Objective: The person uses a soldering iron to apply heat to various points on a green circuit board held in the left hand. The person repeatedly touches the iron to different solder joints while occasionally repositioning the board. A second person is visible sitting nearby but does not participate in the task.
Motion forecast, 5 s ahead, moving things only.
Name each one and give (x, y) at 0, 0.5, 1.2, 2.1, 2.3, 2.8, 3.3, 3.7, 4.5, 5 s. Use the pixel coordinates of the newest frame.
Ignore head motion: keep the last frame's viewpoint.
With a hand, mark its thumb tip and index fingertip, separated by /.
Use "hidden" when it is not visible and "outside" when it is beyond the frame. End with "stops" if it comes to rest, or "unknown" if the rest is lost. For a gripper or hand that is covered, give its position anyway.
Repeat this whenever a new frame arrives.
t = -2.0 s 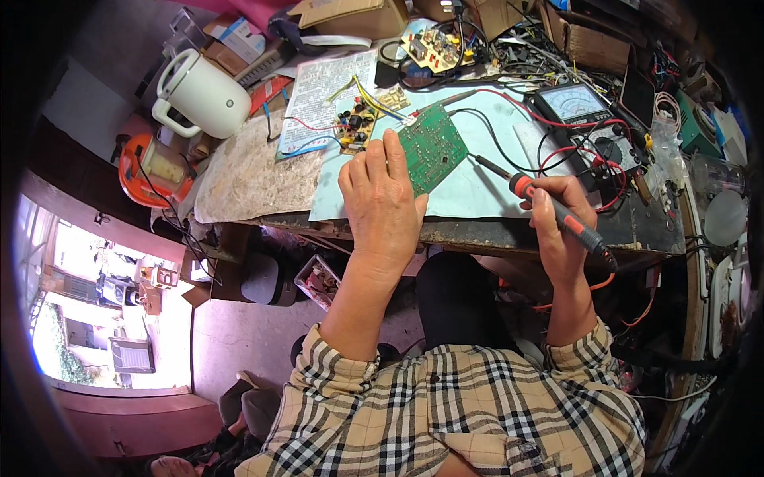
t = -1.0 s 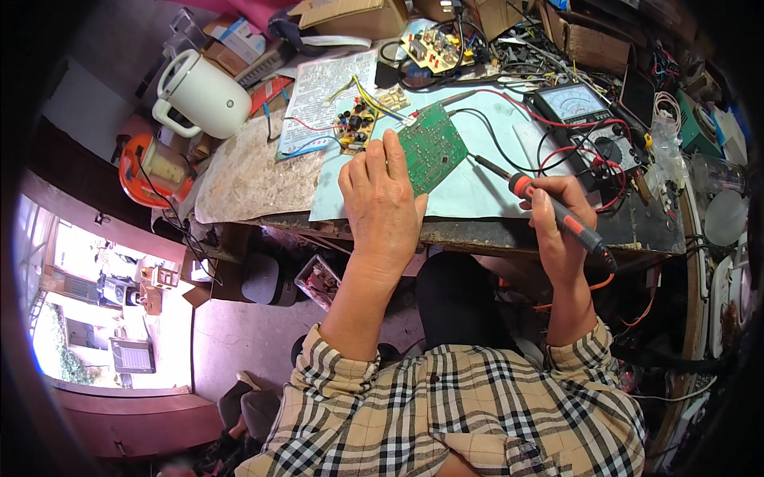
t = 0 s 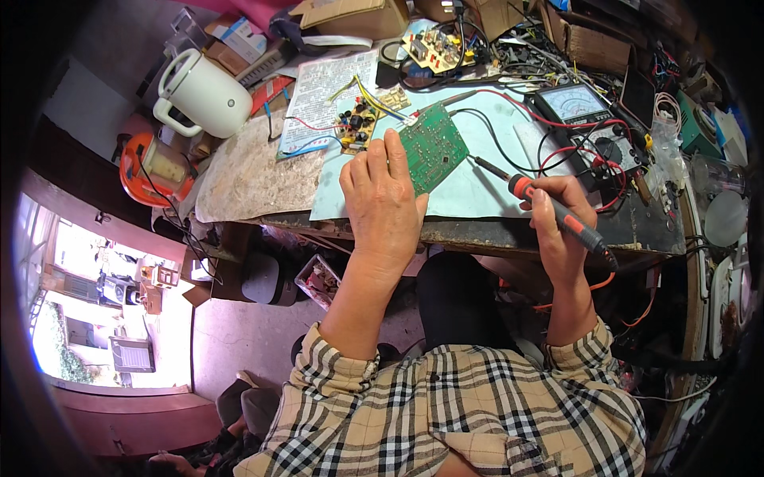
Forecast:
red and grey soldering iron: (541, 203) (541, 203) (541, 203) (541, 200) (541, 200) (537, 198) (548, 164) (548, 145) (540, 164) (536, 163)
left hand: (421, 196)/(391, 132) (419, 195)/(391, 133) (419, 195)/(390, 132) (419, 197)/(392, 132) (419, 197)/(392, 133) (417, 197)/(380, 135) (426, 199)/(392, 140) (420, 150)/(407, 148) stops
right hand: (539, 191)/(535, 188) (540, 190)/(536, 187) (540, 191)/(536, 187) (535, 189)/(535, 186) (536, 189)/(536, 186) (534, 187)/(533, 185) (558, 156)/(544, 150) (566, 131)/(546, 129) (552, 149)/(539, 153) (547, 150)/(534, 153)

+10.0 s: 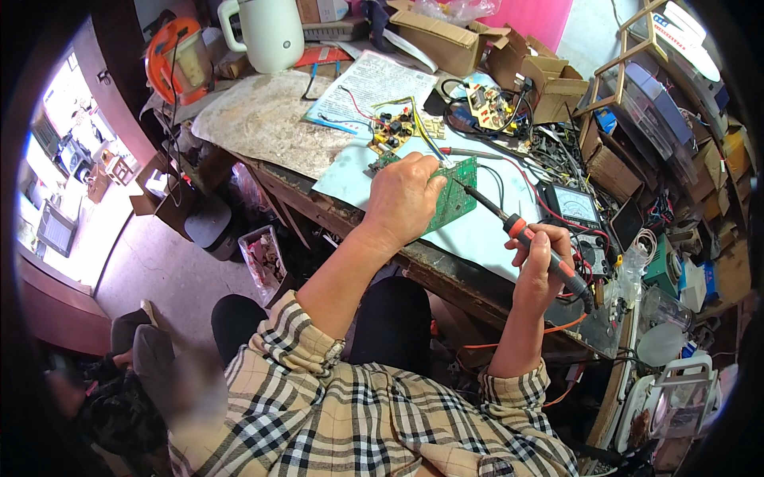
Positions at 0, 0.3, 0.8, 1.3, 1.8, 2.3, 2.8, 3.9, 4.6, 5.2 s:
green circuit board: (448, 193) (448, 194) (449, 195) (454, 196) (470, 194) (481, 174) (477, 175) (456, 190) (455, 181) (453, 179)
red and grey soldering iron: (528, 236) (528, 237) (525, 239) (529, 241) (540, 233) (539, 229) (539, 218) (542, 214) (536, 215) (534, 214)
left hand: (442, 182)/(431, 178) (443, 182)/(431, 179) (443, 183)/(432, 179) (446, 185)/(435, 181) (452, 189)/(448, 184) (465, 187)/(462, 176) (462, 182)/(458, 173) (440, 233)/(459, 184) (432, 215)/(452, 179) (437, 208)/(454, 179)
right hand: (541, 233)/(531, 230) (540, 234)/(532, 231) (539, 236)/(530, 234) (543, 240)/(534, 237) (555, 237)/(544, 232) (561, 224)/(547, 221) (561, 223)/(547, 220) (561, 218)/(548, 219) (552, 215)/(540, 212) (550, 217)/(539, 213)

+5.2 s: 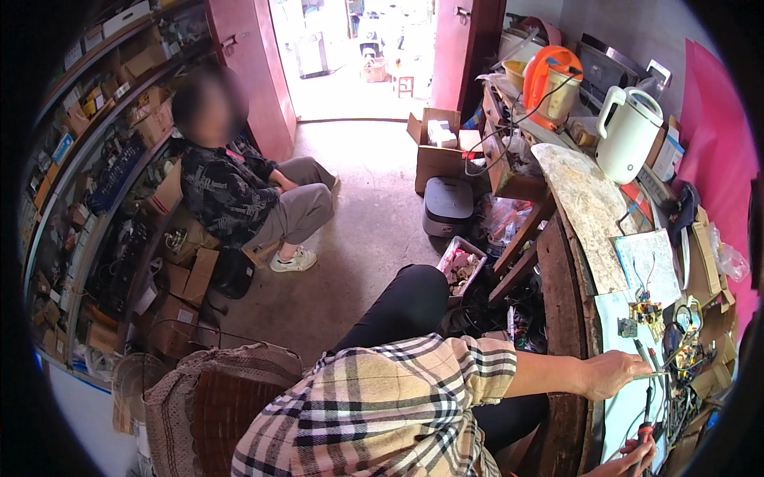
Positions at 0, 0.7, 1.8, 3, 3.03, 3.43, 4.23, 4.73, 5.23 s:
green circuit board: (646, 376) (646, 375) (645, 371) (635, 362) stops
red and grey soldering iron: (646, 435) (646, 434) (646, 432) (624, 434) stops
left hand: (624, 382)/(646, 376) (619, 382)/(644, 374) (622, 377)/(644, 371) (622, 346)/(633, 340) stops
right hand: (651, 444)/(646, 438) (651, 441)/(646, 434) (653, 437)/(648, 428) (629, 428)/(630, 425) stops

